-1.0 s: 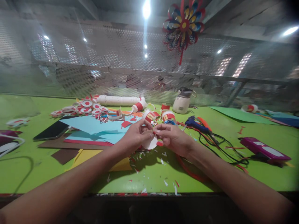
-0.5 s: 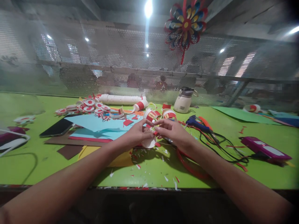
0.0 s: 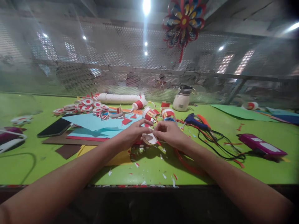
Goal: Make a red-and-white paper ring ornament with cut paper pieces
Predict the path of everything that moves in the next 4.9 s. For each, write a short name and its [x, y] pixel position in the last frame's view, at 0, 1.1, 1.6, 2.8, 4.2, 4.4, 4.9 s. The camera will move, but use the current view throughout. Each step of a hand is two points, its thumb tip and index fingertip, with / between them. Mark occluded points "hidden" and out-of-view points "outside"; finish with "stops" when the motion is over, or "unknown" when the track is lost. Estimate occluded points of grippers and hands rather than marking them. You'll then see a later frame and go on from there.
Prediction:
left hand: [154, 133]/[153, 125] [154, 127]/[151, 127] [156, 129]/[152, 129] [159, 128]/[152, 123] unknown
right hand: [153, 133]/[156, 134] [153, 129]/[155, 131] [154, 128]/[153, 131] [156, 128]/[155, 124] [153, 134]/[151, 133] [155, 133]/[153, 133] [159, 130]/[157, 130]

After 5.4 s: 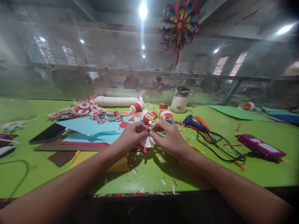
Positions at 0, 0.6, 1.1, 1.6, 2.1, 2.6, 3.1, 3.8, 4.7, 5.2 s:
white paper disc with red tabs: [148, 141] [149, 143] [148, 144] [150, 144] [150, 144] [149, 145] [149, 146] [145, 145] [153, 140] [148, 127]
left hand: [153, 132]/[149, 132] [155, 135]/[151, 135] [154, 136]/[150, 135] [156, 134]/[150, 129] [156, 134]/[151, 128] [156, 136]/[152, 128] [157, 137]/[153, 129] [152, 138]/[151, 130] [151, 132]/[153, 136] [143, 123]/[146, 122]
right hand: [151, 134]/[152, 133] [152, 132]/[154, 136] [151, 132]/[152, 136] [152, 133]/[154, 133] [152, 133]/[154, 131] [151, 131]/[152, 134] [151, 134]/[152, 133] [147, 136]/[150, 135] [156, 135]/[155, 132] [160, 121]/[160, 122]

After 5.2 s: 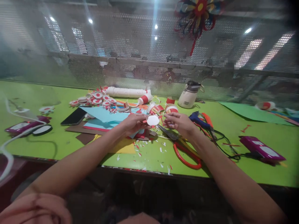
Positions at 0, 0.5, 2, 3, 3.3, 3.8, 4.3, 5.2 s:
white paper disc with red tabs: [153, 121] [149, 113] [129, 104] [126, 120] [126, 118] [124, 118] [124, 117] hidden
left hand: [149, 117]/[151, 117] [147, 112]/[146, 113] [126, 104]/[126, 104] [121, 118]/[123, 118] [121, 115]/[122, 115] [116, 116]/[118, 117] [119, 111]/[119, 114] [135, 107]/[133, 117]
right hand: [164, 117]/[164, 117] [157, 121]/[162, 129] [158, 120]/[160, 126] [158, 121]/[159, 127] [158, 122]/[160, 127] [157, 123]/[158, 128] [157, 122]/[159, 127] [186, 101]/[181, 110]

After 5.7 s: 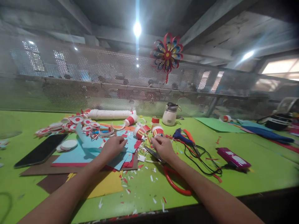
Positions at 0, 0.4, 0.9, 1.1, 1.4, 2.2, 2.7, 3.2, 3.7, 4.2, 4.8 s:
stack of light blue and red paper sheets: [96, 151] [96, 151] [96, 151] [96, 151] [94, 148] [94, 149] [95, 148] [88, 144] stops
cut red-and-white paper cup: [141, 131] [141, 131] [141, 131] [141, 131] [141, 131] [143, 121] [147, 123] stops
left hand: [127, 140]/[124, 146] [126, 145]/[126, 147] [131, 149]/[132, 142] [136, 155]/[135, 144] [135, 160]/[138, 151] [131, 152]/[133, 148] [130, 155]/[132, 149] [117, 139]/[122, 133] [116, 136]/[118, 128] [115, 135]/[117, 128] [123, 138]/[123, 129]
right hand: [152, 138]/[155, 147] [143, 153]/[145, 159] [143, 152]/[144, 158] [144, 146]/[145, 151] [133, 144]/[133, 146] [133, 122]/[134, 119] [132, 132]/[133, 130] [138, 132]/[139, 135] [130, 151]/[131, 151] [130, 144]/[131, 144] [133, 142]/[131, 145]

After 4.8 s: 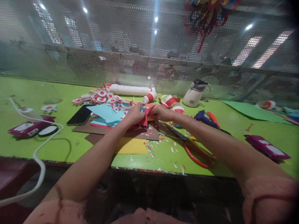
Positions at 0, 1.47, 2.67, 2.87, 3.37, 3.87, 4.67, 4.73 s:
left hand: [145, 113]/[144, 105] [139, 114]/[140, 113] [141, 114]/[141, 115] [142, 115]/[142, 116] [145, 122]/[145, 121] [147, 123]/[146, 121] [139, 112]/[139, 111] [138, 111]/[138, 110]

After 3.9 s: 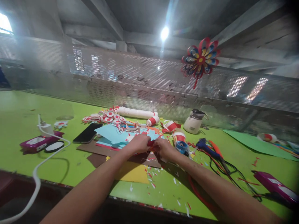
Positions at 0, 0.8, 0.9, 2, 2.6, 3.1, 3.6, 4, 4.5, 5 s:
stack of light blue and red paper sheets: [119, 137] [118, 135] [118, 136] [115, 135] [117, 136] [116, 135] [127, 140] stops
yellow paper sheet: [132, 172] [132, 172] [132, 172] [132, 172] [130, 172] [127, 169] [147, 208] [142, 217] outside outside
left hand: [150, 147]/[148, 144] [142, 135]/[142, 134] [142, 134]/[142, 133] [143, 129]/[142, 130] [147, 142]/[147, 140] [145, 136]/[146, 133] [150, 159]/[149, 153] [116, 218]/[119, 218] outside outside
right hand: [156, 148]/[154, 150] [155, 158]/[154, 161] [155, 160]/[154, 164] [156, 146]/[152, 148] [148, 177]/[147, 174] [147, 177]/[148, 181] [189, 221]/[179, 221] outside outside outside

